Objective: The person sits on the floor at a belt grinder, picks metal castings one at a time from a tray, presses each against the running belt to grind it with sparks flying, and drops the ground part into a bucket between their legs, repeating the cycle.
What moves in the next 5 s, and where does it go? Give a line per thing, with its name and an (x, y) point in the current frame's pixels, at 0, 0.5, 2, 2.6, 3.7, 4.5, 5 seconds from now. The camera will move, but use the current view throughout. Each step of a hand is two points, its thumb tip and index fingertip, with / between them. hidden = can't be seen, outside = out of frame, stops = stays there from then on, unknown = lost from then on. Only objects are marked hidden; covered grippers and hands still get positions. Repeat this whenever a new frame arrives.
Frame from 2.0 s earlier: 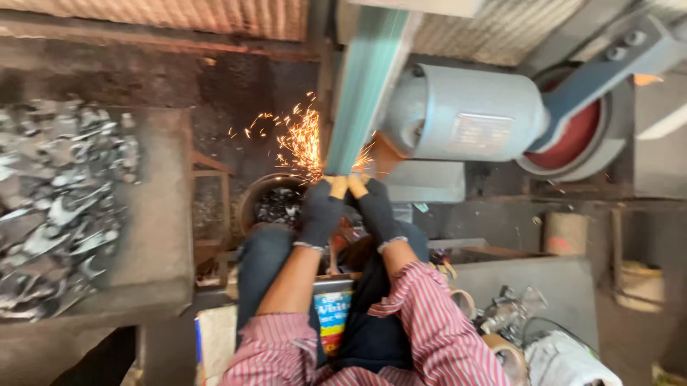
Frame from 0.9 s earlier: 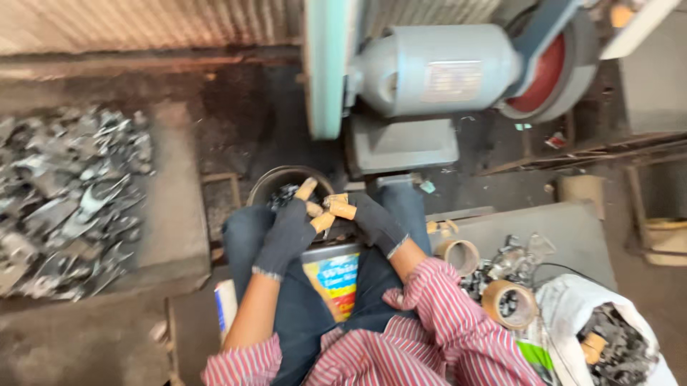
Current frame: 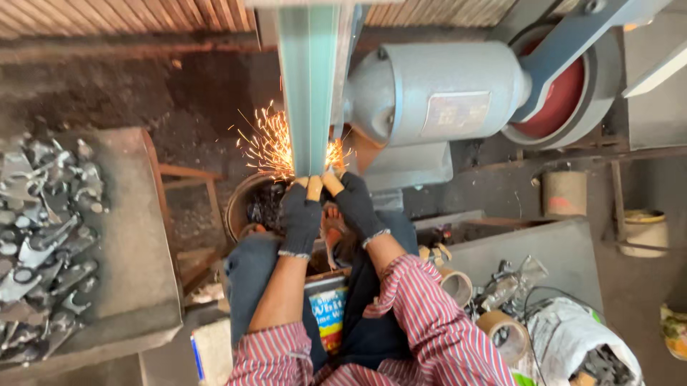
forked metal casting: (317, 177) (315, 216) hidden hidden hidden hidden hidden
forked metal casting: hidden hidden hidden (179, 192) (318, 174) (308, 166) (331, 165)
left hand: (316, 180)/(315, 179) (316, 227)/(311, 220) (121, 226)/(123, 220) (168, 208)/(159, 195) (316, 181)/(313, 179) (307, 178)/(310, 180) (327, 179)/(323, 176)
right hand: (324, 172)/(317, 178) (327, 209)/(320, 214) (288, 272)/(287, 246) (268, 265)/(266, 243) (325, 171)/(317, 171) (316, 173)/(311, 178) (339, 169)/(336, 165)

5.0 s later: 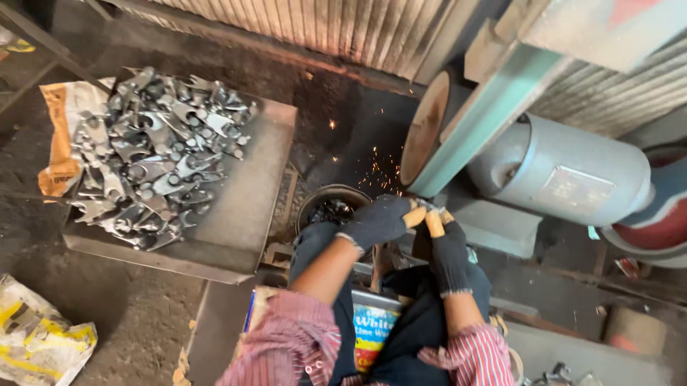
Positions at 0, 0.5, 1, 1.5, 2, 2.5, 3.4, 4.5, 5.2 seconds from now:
forked metal casting: hidden hidden hidden (393, 249) (402, 203) (423, 208) (417, 205) hidden hidden
forked metal casting: hidden hidden hidden hidden hidden hidden hidden (312, 192) (406, 202)
left hand: (419, 216)/(412, 212) (238, 131)/(232, 121) (213, 93)/(205, 100) (383, 254)/(387, 252) (399, 203)/(393, 199) (421, 212)/(421, 210) (412, 209)/(405, 212) (284, 190)/(291, 181) (402, 202)/(399, 203)
right hand: (432, 212)/(427, 208) (352, 267)/(357, 249) (349, 283)/(353, 266) (404, 259)/(392, 254) (407, 204)/(399, 205) (432, 214)/(425, 209) (424, 204)/(415, 204) (355, 259)/(359, 242) (413, 202)/(406, 200)

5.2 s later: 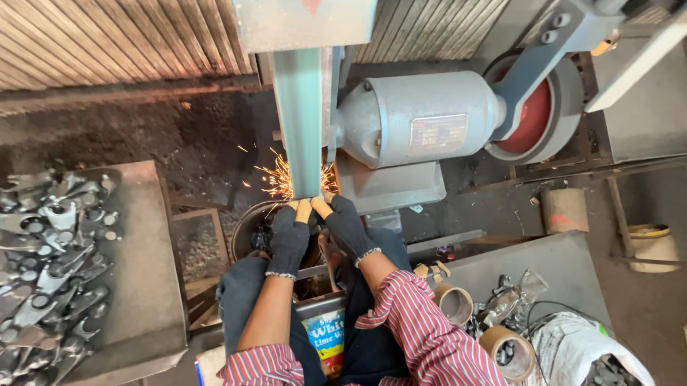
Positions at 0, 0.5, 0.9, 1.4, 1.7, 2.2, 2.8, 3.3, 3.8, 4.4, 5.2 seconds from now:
forked metal casting: (309, 199) (324, 219) (315, 200) (325, 195) (318, 225) hidden hidden hidden hidden hidden hidden
forked metal casting: hidden hidden hidden hidden hidden hidden (315, 227) (321, 199) (324, 229) (317, 196) hidden
left hand: (307, 202)/(306, 203) (324, 234)/(315, 213) (311, 212)/(315, 216) (323, 197)/(322, 198) (287, 223)/(281, 217) (85, 207)/(78, 207) (312, 234)/(314, 243) (319, 203)/(316, 205) (325, 240)/(313, 217) (316, 199)/(314, 200) (132, 215)/(125, 215)
right hand: (313, 198)/(308, 198) (339, 216)/(336, 208) (324, 206)/(318, 204) (328, 194)/(323, 196) (327, 224)/(333, 207) (290, 296)/(290, 273) (329, 237)/(322, 229) (327, 199)/(319, 200) (333, 214)/(328, 218) (322, 193)/(315, 200) (292, 275)/(292, 252)

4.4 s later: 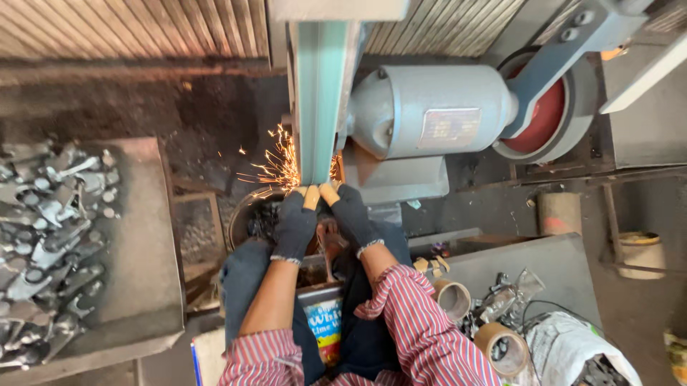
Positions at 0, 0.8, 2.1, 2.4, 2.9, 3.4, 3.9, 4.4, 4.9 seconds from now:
forked metal casting: hidden hidden (334, 187) (314, 217) (320, 187) (310, 224) hidden hidden hidden
forked metal casting: hidden hidden (104, 212) (104, 212) (104, 212) (104, 212) (292, 237) (316, 240) (314, 232)
left hand: (316, 188)/(314, 189) (126, 193)/(118, 193) (332, 197)/(330, 194) (322, 226)/(318, 225) (319, 187)/(317, 189) (205, 202)/(198, 200) (292, 243)/(279, 225) (316, 248)/(323, 249) (313, 238)/(318, 243)
right hand: (323, 183)/(315, 189) (288, 263)/(289, 241) (344, 194)/(339, 185) (330, 216)/(325, 222) (322, 184)/(316, 189) (322, 227)/(324, 218) (294, 253)/(305, 219) (331, 245)/(324, 232) (323, 235)/(316, 236)

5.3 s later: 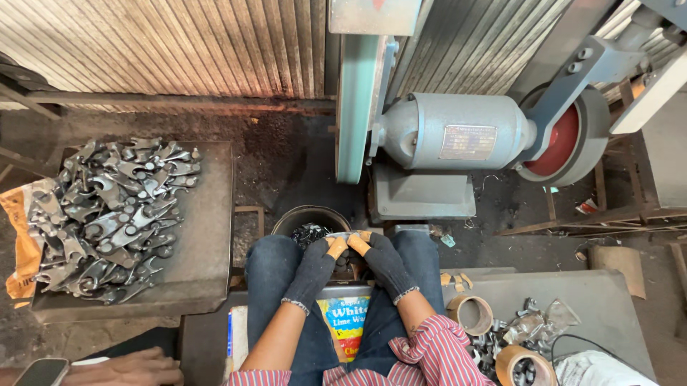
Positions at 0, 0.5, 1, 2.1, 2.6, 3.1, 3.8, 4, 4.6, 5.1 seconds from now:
forked metal casting: (343, 235) (343, 234) (341, 236) (341, 258) (339, 253) (340, 242) (355, 197) (363, 194) (349, 270) (356, 253)
left hand: (342, 243)/(347, 248) (341, 242)/(344, 246) (339, 243)/(339, 243) (339, 267)/(338, 270) (338, 268)/(338, 270) (340, 251)/(346, 253) (351, 204)/(349, 204) (360, 202)/(358, 205) (253, 185)/(242, 173) (352, 256)/(350, 247)
right hand: (352, 238)/(346, 239) (352, 238)/(346, 240) (348, 241)/(344, 251) (345, 267)/(350, 276) (348, 266)/(350, 269) (350, 252)/(345, 252) (360, 198)/(353, 200) (368, 195)/(361, 198) (356, 259)/(350, 255) (358, 238)/(353, 250)

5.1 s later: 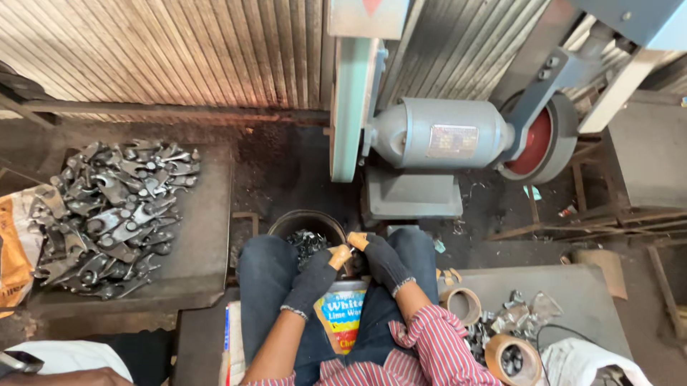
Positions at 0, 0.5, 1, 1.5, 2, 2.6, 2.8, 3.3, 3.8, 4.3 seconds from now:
forked metal casting: (349, 250) (338, 242) (334, 239) (330, 246) (341, 233) (338, 235) (338, 235) (345, 218) (345, 198) (351, 220)
left hand: (345, 252)/(343, 246) (335, 249)/(340, 249) (330, 241)/(326, 239) (247, 167)/(236, 157) (335, 239)/(337, 235) (339, 240)/(339, 243) (337, 239)/(335, 242) (338, 222)/(343, 225) (341, 201)/(340, 202) (352, 230)/(345, 209)
right hand: (351, 236)/(346, 247) (347, 245)/(343, 250) (344, 245)/(340, 245) (341, 246)/(337, 246) (351, 238)/(345, 238) (344, 241)/(338, 243) (344, 240)/(338, 243) (350, 221)/(343, 219) (350, 195)/(344, 200) (362, 215)/(360, 215)

